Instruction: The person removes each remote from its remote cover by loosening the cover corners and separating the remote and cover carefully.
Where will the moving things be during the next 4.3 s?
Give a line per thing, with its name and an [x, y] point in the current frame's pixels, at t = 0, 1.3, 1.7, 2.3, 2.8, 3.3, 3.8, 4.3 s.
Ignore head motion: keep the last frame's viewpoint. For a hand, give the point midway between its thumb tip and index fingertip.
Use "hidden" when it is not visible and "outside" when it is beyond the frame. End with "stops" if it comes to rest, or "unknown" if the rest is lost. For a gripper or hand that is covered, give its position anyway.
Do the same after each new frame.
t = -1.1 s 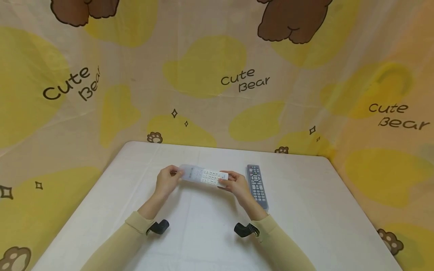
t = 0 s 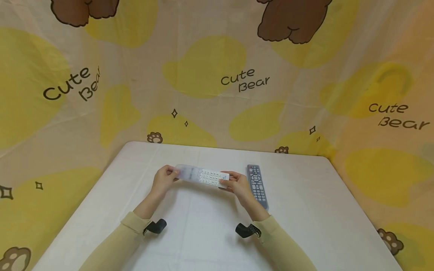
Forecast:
translucent remote cover: [188, 172] [183, 173] [185, 169] [183, 171] [182, 173] [179, 175] stops

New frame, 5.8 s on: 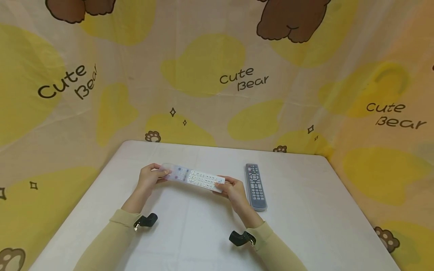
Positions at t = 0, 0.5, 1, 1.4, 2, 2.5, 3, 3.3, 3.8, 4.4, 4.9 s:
translucent remote cover: [174, 172] [174, 173] [174, 174] [173, 173] [172, 174] [171, 174] [170, 174] [170, 173] [168, 173] [165, 174] [162, 174]
left hand: [163, 171] [161, 172] [161, 172] [160, 172] [159, 172] [158, 172] [158, 171] [157, 172] [155, 171] [153, 172] [151, 172]

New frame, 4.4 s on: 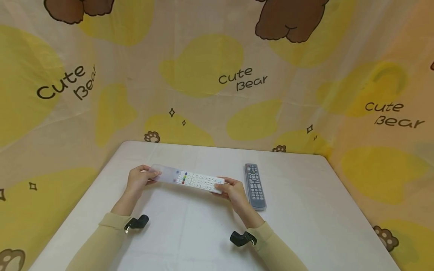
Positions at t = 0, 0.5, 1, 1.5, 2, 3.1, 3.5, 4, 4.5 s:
white remote control: [198, 181] [196, 181] [211, 174] [213, 175] [211, 175] [208, 177] [205, 179] [201, 182] [200, 185]
translucent remote cover: [165, 174] [162, 174] [150, 174] [151, 176] [153, 179] [158, 180] [160, 179] [162, 177] [164, 175]
left hand: [152, 173] [150, 173] [139, 174] [140, 173] [142, 174] [151, 172] [152, 169] [151, 169] [155, 167]
right hand: [213, 182] [211, 183] [224, 177] [227, 179] [223, 179] [218, 183] [213, 187] [208, 191] [204, 196]

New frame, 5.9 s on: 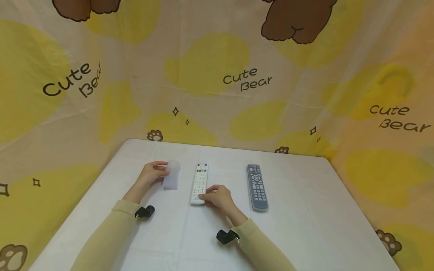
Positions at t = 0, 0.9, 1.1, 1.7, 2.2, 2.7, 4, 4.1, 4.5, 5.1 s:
black remote in translucent cover: [257, 187] [257, 187] [257, 187] [257, 187] [257, 187] [257, 187] [257, 182] [257, 181] [258, 175] [259, 171]
left hand: [166, 168] [162, 168] [164, 164] [202, 161] [231, 171] [244, 182] [249, 181] [249, 180] [250, 173] [251, 169]
right hand: [200, 195] [202, 194] [209, 188] [250, 175] [265, 179] [262, 184] [260, 180] [260, 178] [262, 173] [265, 171]

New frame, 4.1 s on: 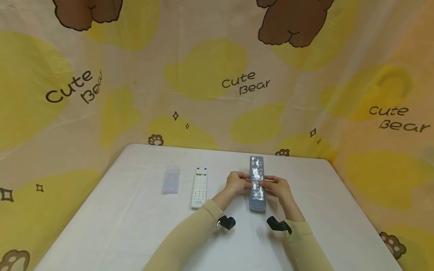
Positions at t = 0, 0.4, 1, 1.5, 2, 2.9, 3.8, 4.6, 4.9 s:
black remote in translucent cover: [257, 183] [257, 178] [259, 173] [260, 179] [258, 181] [258, 190] [256, 194] stops
left hand: [249, 183] [250, 175] [251, 171] [252, 171] [251, 173] [251, 182] [249, 187] [248, 184] [247, 182]

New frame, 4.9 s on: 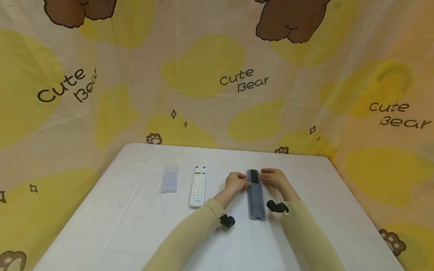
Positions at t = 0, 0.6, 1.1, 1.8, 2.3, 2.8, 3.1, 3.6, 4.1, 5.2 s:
left hand: [247, 181] [248, 180] [247, 173] [251, 169] [252, 169] [253, 169] [254, 169] [254, 170] [256, 167] [252, 163]
right hand: [258, 174] [257, 171] [258, 168] [261, 164] [262, 163] [264, 163] stops

